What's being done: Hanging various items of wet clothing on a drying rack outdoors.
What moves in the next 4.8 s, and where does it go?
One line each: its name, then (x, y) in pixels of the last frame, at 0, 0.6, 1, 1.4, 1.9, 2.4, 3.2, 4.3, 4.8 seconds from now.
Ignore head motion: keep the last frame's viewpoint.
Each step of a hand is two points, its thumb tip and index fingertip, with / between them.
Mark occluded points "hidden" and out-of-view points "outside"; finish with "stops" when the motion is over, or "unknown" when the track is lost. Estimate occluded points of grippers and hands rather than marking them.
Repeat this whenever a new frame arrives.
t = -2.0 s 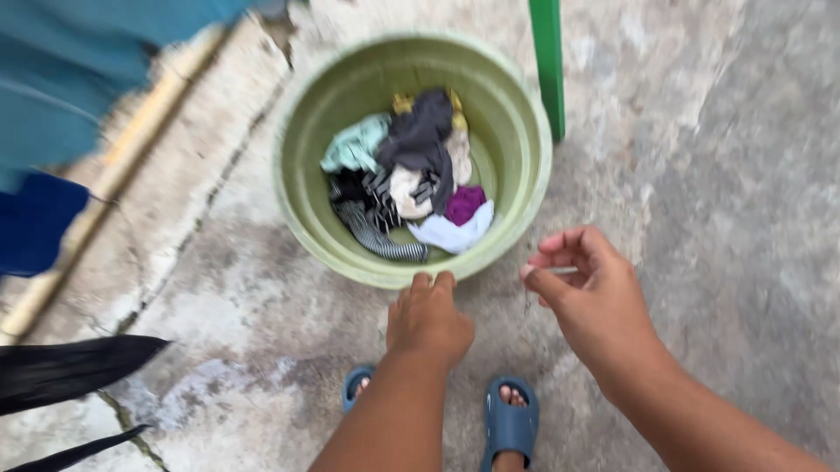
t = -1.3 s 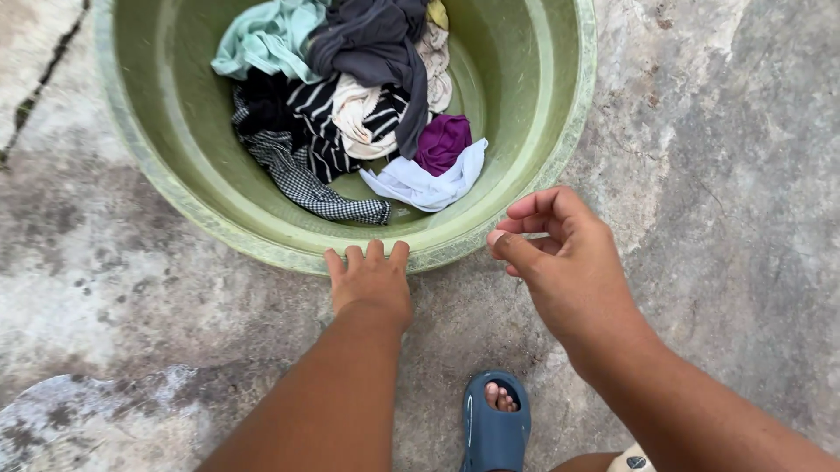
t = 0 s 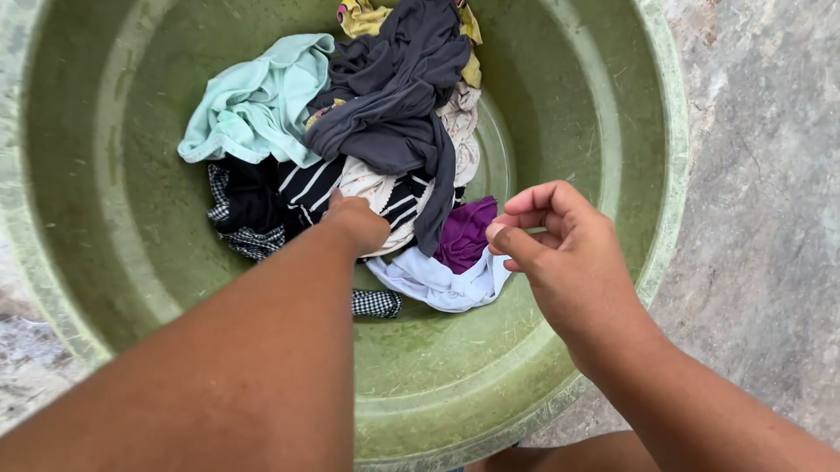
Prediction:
cream floral underwear: (374, 199) (409, 202) hidden hidden hidden hidden hidden hidden hidden
left hand: (378, 227)/(357, 202) (384, 182)/(374, 178) unknown
right hand: (492, 231)/(503, 220) (483, 267)/(505, 218) outside/(364, 330) unknown

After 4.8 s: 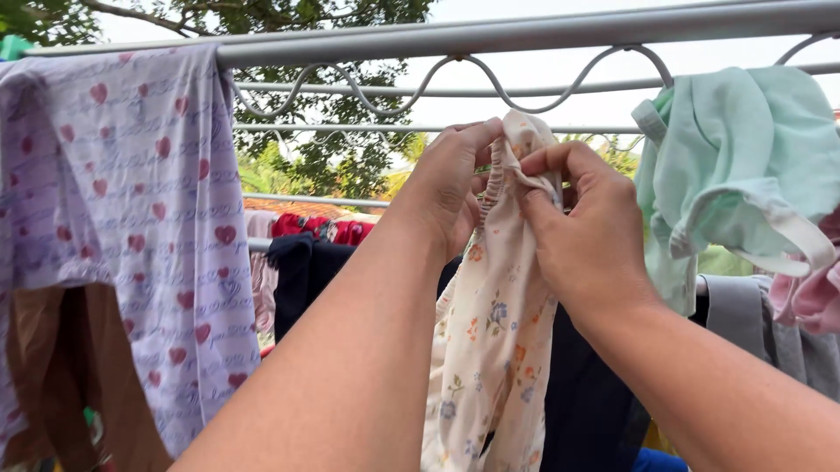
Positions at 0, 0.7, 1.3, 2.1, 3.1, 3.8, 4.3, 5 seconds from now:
cream floral underwear: (499, 302) (528, 273) (525, 252) (531, 202) hidden hidden hidden hidden
left hand: (496, 124)/(501, 128) (517, 128)/(527, 65) (499, 190)/(508, 189) (501, 306)/(495, 287) outside outside outside outside
right hand: (517, 186)/(523, 177) (501, 130)/(535, 101) (484, 292)/(544, 243) (533, 237)/(599, 214) outside outside outside outside

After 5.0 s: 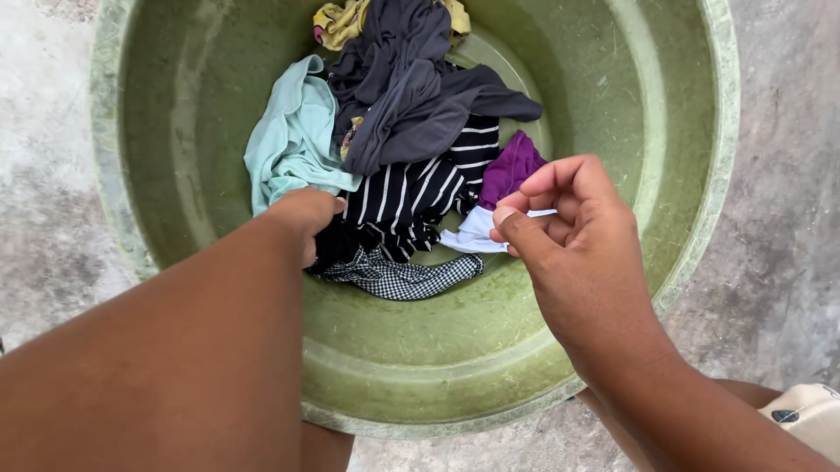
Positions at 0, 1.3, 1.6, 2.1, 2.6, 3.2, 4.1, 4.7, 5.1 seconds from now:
mint green underwear: (294, 142) (298, 162) (337, 257) hidden hidden hidden hidden hidden hidden
left hand: (341, 202)/(319, 192) (327, 233)/(304, 240) (346, 276)/(334, 278) unknown
right hand: (502, 209)/(524, 191) (504, 261)/(527, 233) (537, 427)/(579, 322) unknown

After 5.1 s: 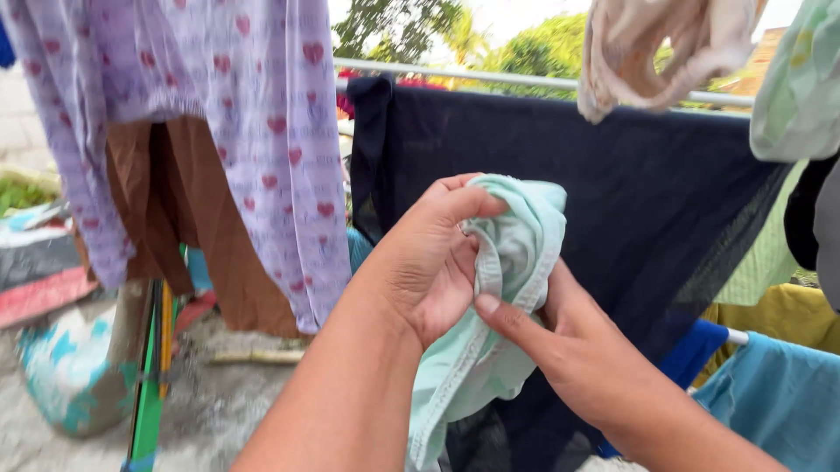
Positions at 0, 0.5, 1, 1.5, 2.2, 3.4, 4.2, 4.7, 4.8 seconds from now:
mint green underwear: (492, 295) (478, 183) (504, 92) (528, 75) (542, 82) (520, 9) hidden hidden hidden
left hand: (495, 203)/(488, 177) (480, 20)/(503, 38) outside outside outside (488, 190)/(497, 199) outside outside outside
right hand: (477, 302)/(478, 245) (482, 123)/(505, 95) outside outside outside (478, 156)/(577, 100) outside outside outside

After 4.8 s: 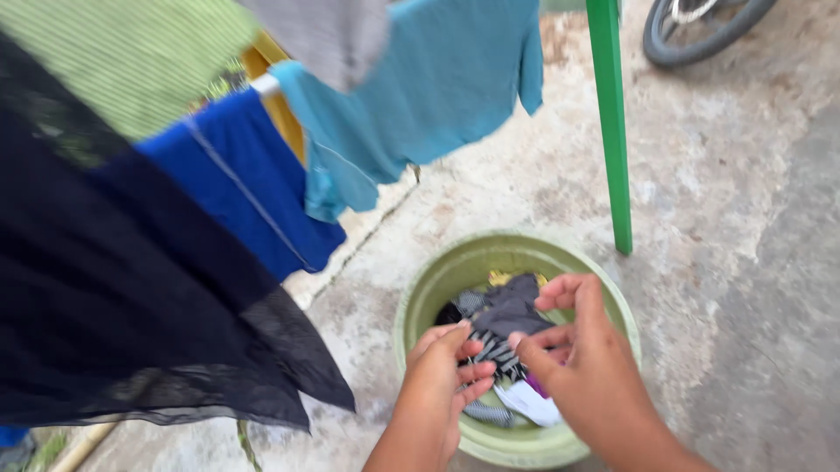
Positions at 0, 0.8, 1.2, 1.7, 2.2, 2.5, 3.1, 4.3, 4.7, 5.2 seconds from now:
dark grey garment: (512, 309) (512, 309) (512, 309) (512, 309) (512, 309) (513, 290) (534, 346) (582, 215) (582, 198) (591, 203)
left hand: (463, 328)/(468, 334) (534, 315)/(534, 323) (510, 312)/(504, 318) (506, 312)/(500, 300) (499, 315)/(497, 303) (504, 303)/(493, 305) (553, 300)/(559, 292) (581, 96)/(574, 77) (673, 25)/(675, 3) (562, 59)/outside
right hand: (514, 341)/(545, 298) (591, 305)/(616, 282) (560, 304)/(582, 291) (555, 316)/(571, 303) (543, 326)/(556, 318) (543, 326)/(556, 317) (577, 281)/(562, 299) (753, 123)/(746, 142) (659, 150)/(648, 140) (768, 78)/(755, 89)

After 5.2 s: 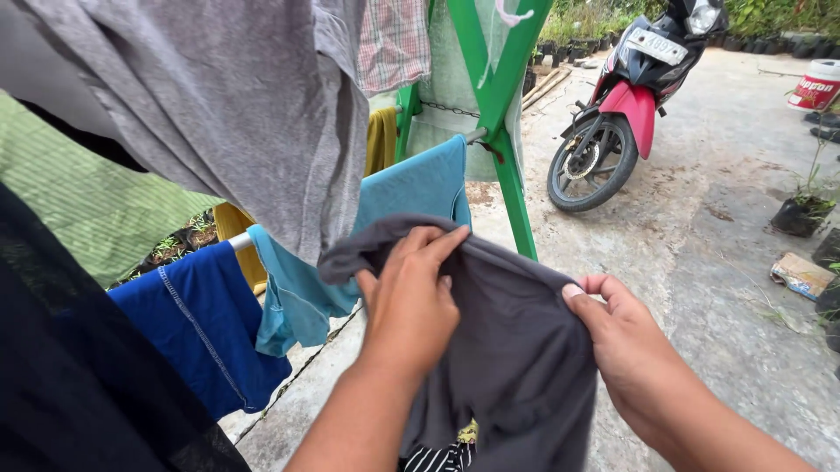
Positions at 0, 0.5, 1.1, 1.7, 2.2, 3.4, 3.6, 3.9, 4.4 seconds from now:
dark grey garment: (499, 354) (501, 384) (531, 351) (510, 391) (512, 377) outside outside outside (825, 154)
left hand: (442, 282)/(467, 230) (433, 255)/(417, 240) (401, 229)/(389, 212) (551, 245)/(532, 230) (479, 355)/(460, 307) (815, 297)/(777, 274) (749, 277)/(716, 266) (731, 175)/(708, 181) (724, 88)/(749, 86)
right hand: (568, 291)/(566, 296) (583, 320)/(596, 309) (675, 334)/(673, 323) (575, 355)/(589, 304) (568, 268)/(553, 271) outside outside outside outside

